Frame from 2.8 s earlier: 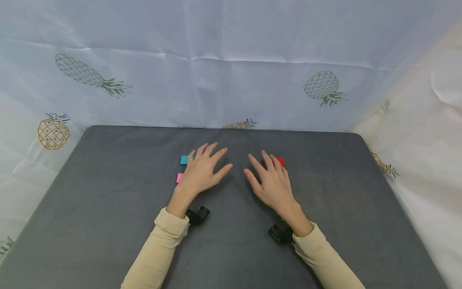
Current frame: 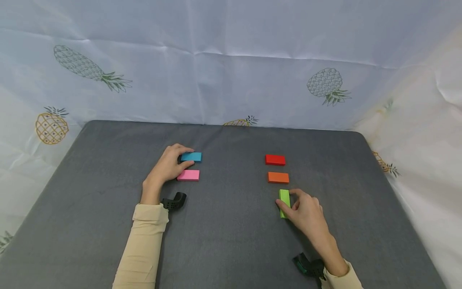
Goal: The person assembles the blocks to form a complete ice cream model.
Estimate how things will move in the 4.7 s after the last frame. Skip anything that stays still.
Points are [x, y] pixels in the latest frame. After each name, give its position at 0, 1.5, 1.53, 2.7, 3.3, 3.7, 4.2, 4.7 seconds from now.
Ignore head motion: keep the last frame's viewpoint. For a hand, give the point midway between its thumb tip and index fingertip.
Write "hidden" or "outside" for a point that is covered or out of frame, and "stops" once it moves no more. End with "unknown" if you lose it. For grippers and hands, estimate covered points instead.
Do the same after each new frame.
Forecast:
blue block: [191, 157] [208, 159] [209, 159] [233, 173] [233, 174] [233, 173] [234, 175] [236, 178]
lime green block: [284, 203] [252, 199] [252, 199] [238, 197] stops
left hand: [191, 157] [209, 160] [210, 160] [234, 175] [234, 175] [228, 174] [229, 177] [230, 180]
right hand: [284, 200] [250, 196] [249, 196] [235, 192] [236, 194] [235, 201] stops

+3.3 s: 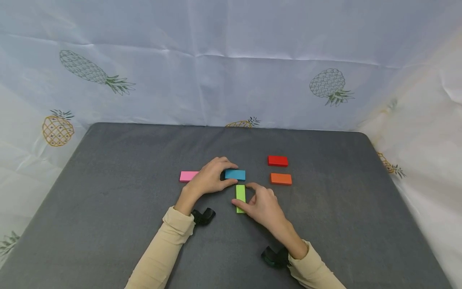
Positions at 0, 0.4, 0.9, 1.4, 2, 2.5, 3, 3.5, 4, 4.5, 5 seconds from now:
right hand: [239, 195] [237, 202] [235, 201] [235, 200] [235, 200] [234, 200] [235, 200] [235, 200] [242, 192] [243, 177] [243, 181]

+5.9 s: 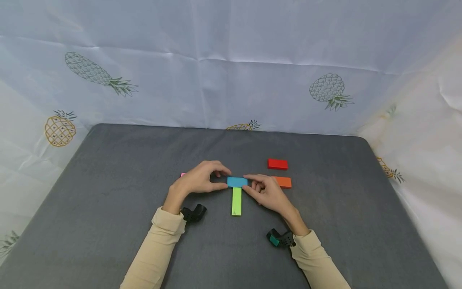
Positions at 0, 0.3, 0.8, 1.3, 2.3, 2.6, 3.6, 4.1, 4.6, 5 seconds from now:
pink block: [183, 174] [183, 174] [183, 174] [183, 174] [190, 177] [192, 175] [214, 170] [220, 170] [225, 171] [225, 172]
left hand: [229, 183] [216, 180] [190, 177] [185, 180] [185, 182] [186, 180] [209, 175] [215, 175] [220, 176] [216, 175]

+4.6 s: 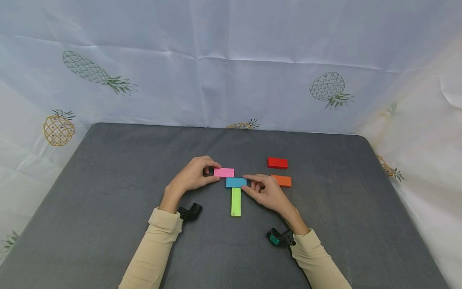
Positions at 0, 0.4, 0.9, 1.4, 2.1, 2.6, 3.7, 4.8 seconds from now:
pink block: [224, 173] [224, 173] [224, 172] [226, 173] [231, 173] [233, 173] stops

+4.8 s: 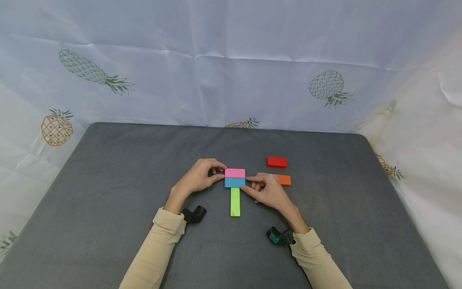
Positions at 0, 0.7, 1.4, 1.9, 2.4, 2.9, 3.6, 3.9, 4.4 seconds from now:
right hand: [242, 187] [242, 187] [243, 187] [243, 187] [243, 187] [242, 187] [270, 179] [278, 176] [286, 177]

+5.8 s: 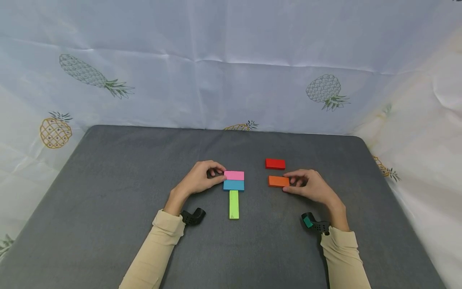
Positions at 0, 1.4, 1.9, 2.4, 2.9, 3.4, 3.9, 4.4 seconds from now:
orange block: [279, 181] [278, 182] [278, 178] [276, 174] [270, 172] [258, 164] [248, 162] [246, 166]
right hand: [286, 186] [284, 185] [284, 182] [282, 178] [275, 175] [263, 167] [252, 165] [249, 168]

